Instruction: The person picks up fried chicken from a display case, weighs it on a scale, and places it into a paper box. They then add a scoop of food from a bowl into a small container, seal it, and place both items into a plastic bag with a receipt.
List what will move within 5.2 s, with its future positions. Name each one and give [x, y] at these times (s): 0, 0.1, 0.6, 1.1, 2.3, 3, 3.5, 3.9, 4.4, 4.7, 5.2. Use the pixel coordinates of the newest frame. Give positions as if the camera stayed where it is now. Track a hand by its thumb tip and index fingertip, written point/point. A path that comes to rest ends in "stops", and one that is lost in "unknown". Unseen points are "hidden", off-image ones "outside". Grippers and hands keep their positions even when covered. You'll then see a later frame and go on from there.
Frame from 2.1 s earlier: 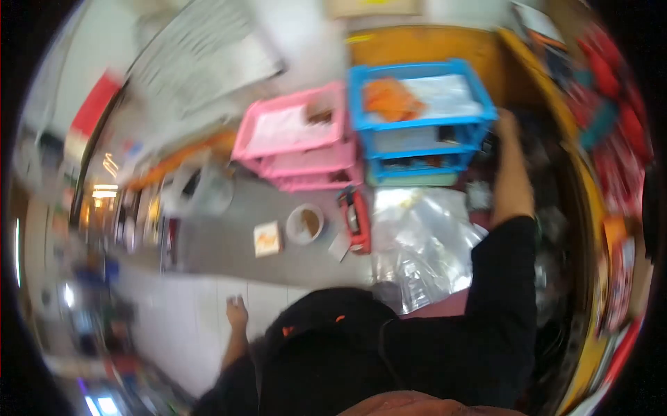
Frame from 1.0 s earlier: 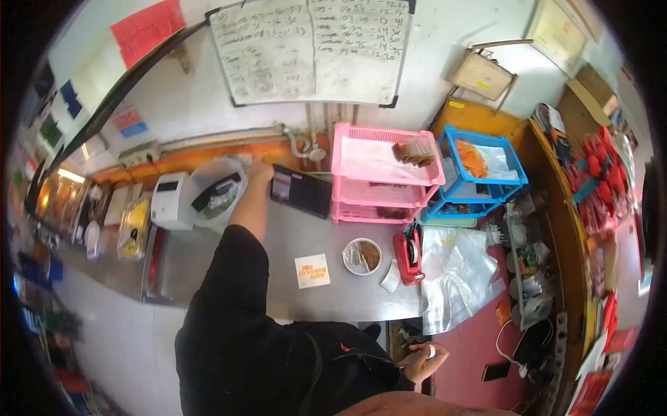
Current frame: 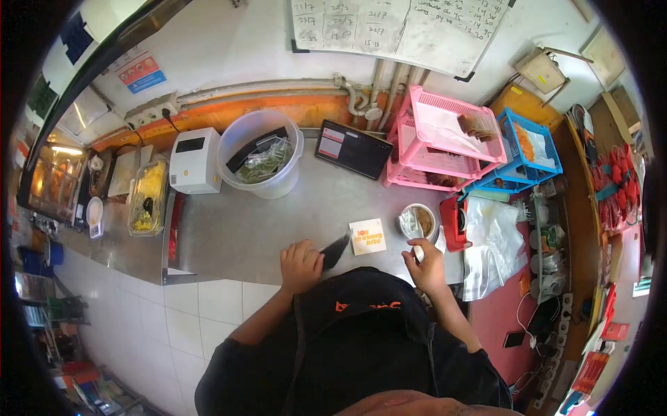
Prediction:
white plastic tongs: [418, 253] [410, 250] [410, 258] [339, 253] [343, 269] [404, 263] [346, 271] [348, 268] [360, 269] [375, 267] [427, 248]
zip pouch of fried garlic: [333, 253] [337, 257] [331, 264] [328, 267] [333, 278] [336, 269] [339, 269] [339, 271] [343, 274] [344, 269] [350, 264]
left hand: [321, 256]/[317, 249] [328, 253]/[324, 250] [323, 266]/[319, 265] [330, 263]/[331, 266] [343, 297]/[322, 247] [349, 285]/[323, 254] [355, 283]/[334, 254] [352, 282]/[335, 258] [353, 285]/[335, 261] [354, 282]/[335, 257] [365, 279]/[335, 254]
right hand: [405, 254]/[410, 245] [397, 253]/[402, 243] [397, 262]/[401, 252] [327, 261]/[337, 264] [338, 275]/[346, 271] [438, 242]/[429, 237] [345, 272]/[346, 264] [344, 269]/[346, 262] [375, 260]/[375, 260] [404, 256]/[402, 259] [461, 247]/[456, 248]

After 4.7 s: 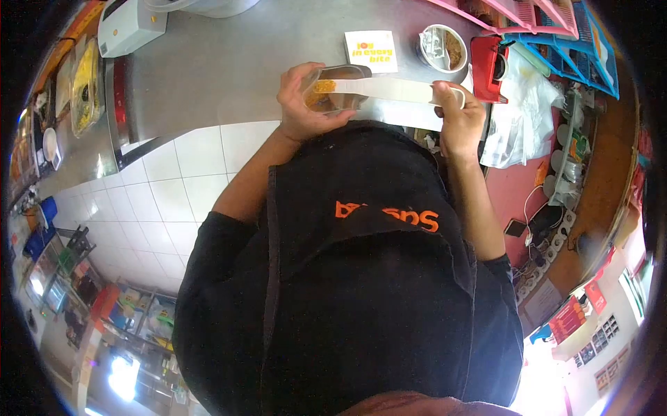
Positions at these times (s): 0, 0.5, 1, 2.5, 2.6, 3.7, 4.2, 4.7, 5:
white plastic tongs: [388, 90] [461, 83] [485, 64] [501, 91] [485, 94] [594, 81] hidden hidden hidden
zip pouch of fried garlic: [336, 89] [335, 84] [319, 87] [310, 82] [308, 81] [346, 98] [424, 79] [513, 93] [502, 86]
left hand: [352, 110]/[321, 70] [369, 107]/[320, 63] [353, 105]/[299, 73] [345, 102]/[284, 66] [341, 101]/[282, 69] [338, 114]/[330, 103] [446, 94]/[435, 89] [544, 100]/[539, 92] [529, 91]/[526, 89]
right hand: [437, 83]/[431, 86] [513, 100]/[505, 98] [517, 81]/[513, 81] [513, 113]/[521, 111] [499, 114]/[508, 109] [604, 86]/[601, 89] [592, 105]/[592, 102] [573, 113]/[573, 104] [561, 103]/[561, 97]

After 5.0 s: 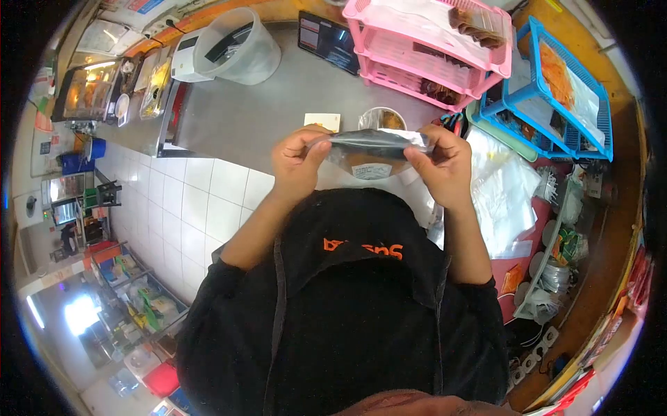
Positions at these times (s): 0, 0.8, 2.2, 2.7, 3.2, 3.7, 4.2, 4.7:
zip pouch of fried garlic: [368, 152] [259, 133] [280, 43] [287, 54] stops
left hand: [327, 143]/[329, 142] [231, 113]/[232, 112] [269, 41]/[254, 49] [302, 121]/[274, 113] [317, 138]/[293, 122] [328, 130]/[309, 112] [278, 155]/[264, 147] [348, 124]/[339, 109]
right hand: [404, 152]/[409, 146] [236, 116]/[240, 113] [447, 219]/[448, 218] [589, 254]/[589, 254] [571, 238]/[568, 239] [589, 212]/[592, 213] [578, 285]/[581, 287] [555, 292]/[554, 291]

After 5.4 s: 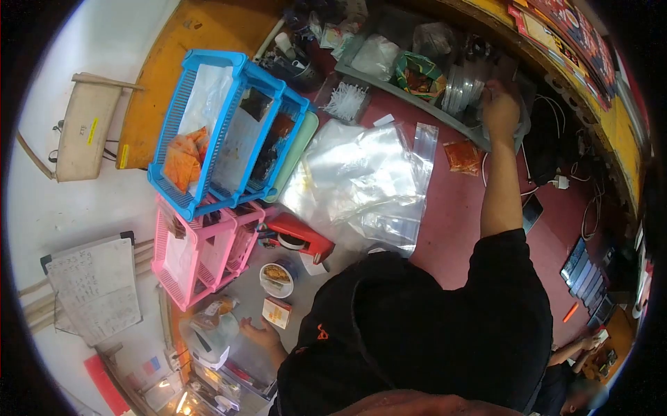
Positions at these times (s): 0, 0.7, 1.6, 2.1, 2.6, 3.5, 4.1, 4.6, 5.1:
white paper bowl of food: [277, 280] [277, 280] [277, 280] [283, 287] [259, 333] [259, 333] [259, 333] [259, 333] [281, 302]
clear round plastic lid: hidden hidden [315, 311] [310, 330] [239, 353] [216, 395] [220, 401] [235, 362] [280, 302]
left hand: [261, 317]/[250, 319] [258, 312]/[245, 313] [273, 304]/[263, 304] [278, 296]/[274, 296] [244, 358]/[240, 348] [244, 397]/[197, 380] [251, 405]/[199, 390] [256, 368]/[219, 359] [271, 307]/[271, 301]
right hand: [488, 87]/[491, 82] [486, 89]/[496, 90] [343, 313]/[341, 300] [323, 342]/[307, 322] [253, 361]/[227, 339] [228, 402]/[218, 393] [235, 410]/[229, 406] [237, 351]/[222, 335] [278, 291]/[272, 282]

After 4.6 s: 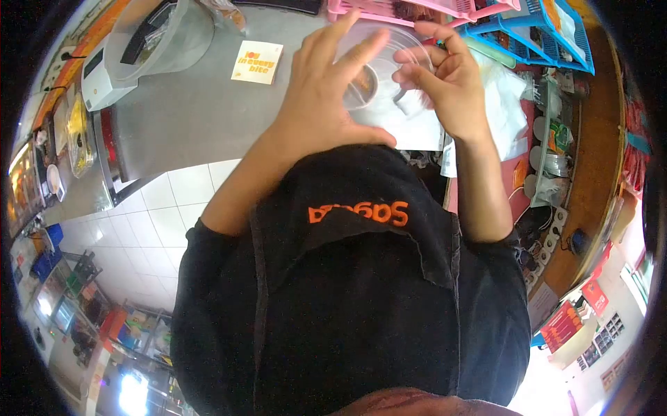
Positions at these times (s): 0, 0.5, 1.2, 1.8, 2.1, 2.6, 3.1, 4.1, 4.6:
white paper bowl of food: [354, 85] [350, 84] [342, 86] [346, 81] [351, 79] [350, 75] [317, 76] [340, 70] [335, 71]
clear round plastic lid: [388, 71] [350, 82] [341, 83] [346, 79] [351, 77] [351, 73] [317, 75] [340, 70] [335, 70]
small paper box with orange lettering: [256, 62] [256, 62] [256, 62] [257, 63] [281, 76] [308, 85] [291, 92] hidden hidden
white paper receipt: [410, 101] [410, 101] [410, 101] [410, 101] [410, 101] [410, 101] [410, 101] [412, 96] [396, 51]
left hand: [393, 121]/[384, 31] [326, 75]/[326, 70] [335, 90]/[341, 57] [294, 60]/[267, 39] [280, 75]/[269, 55] [303, 90]/[290, 69] [296, 97]/[283, 78] [415, 94]/[410, 71] [339, 59]/[357, 14]
right hand: [409, 67]/[417, 29] [366, 73]/[373, 61] [341, 105]/[344, 59] [336, 105]/[339, 59] [344, 105]/[351, 55] [349, 103]/[349, 50] [320, 107]/[312, 48] [430, 100]/[445, 86] [430, 90]/[429, 93]

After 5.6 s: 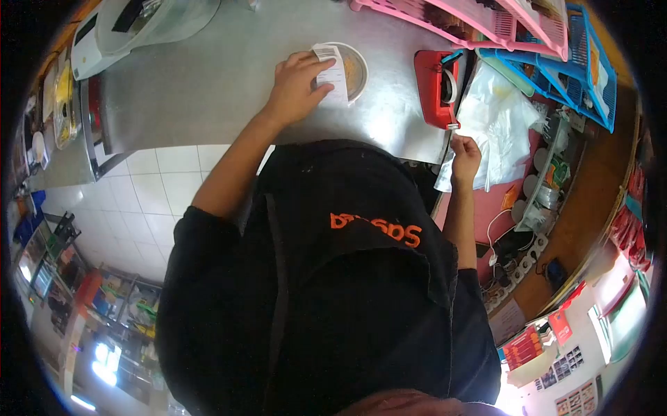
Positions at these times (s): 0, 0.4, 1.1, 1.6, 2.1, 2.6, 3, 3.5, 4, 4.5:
white paper bowl of food: [341, 73] [327, 74] [331, 78] [381, 99] [406, 110] stops
clear round plastic lid: [341, 72] [327, 72] [332, 76] [383, 97] [406, 110] stops
white paper receipt: [330, 76] [330, 77] [331, 79] [381, 103] [407, 114] stops
clear plastic bag: hidden hidden hidden hidden hidden [503, 146] [495, 144] [516, 166] [527, 170] [539, 198]
left hand: [333, 90]/[338, 62] [326, 90]/[326, 56] [322, 110]/[319, 65] [353, 84]/[335, 52] [333, 70]/[302, 55] [432, 116]/[425, 89] [500, 175]/[513, 160] [510, 189]/[519, 176] [510, 183]/[521, 171] [508, 151]/[516, 133]
right hand: [455, 135]/[452, 139] [331, 78]/[339, 74] [329, 125]/[359, 75] [478, 200]/[496, 199] [547, 218]/[550, 219] [501, 158]/[503, 154] [498, 154]/[502, 145] [508, 161]/[509, 159] [520, 171]/[519, 169] [571, 252]/[568, 251]

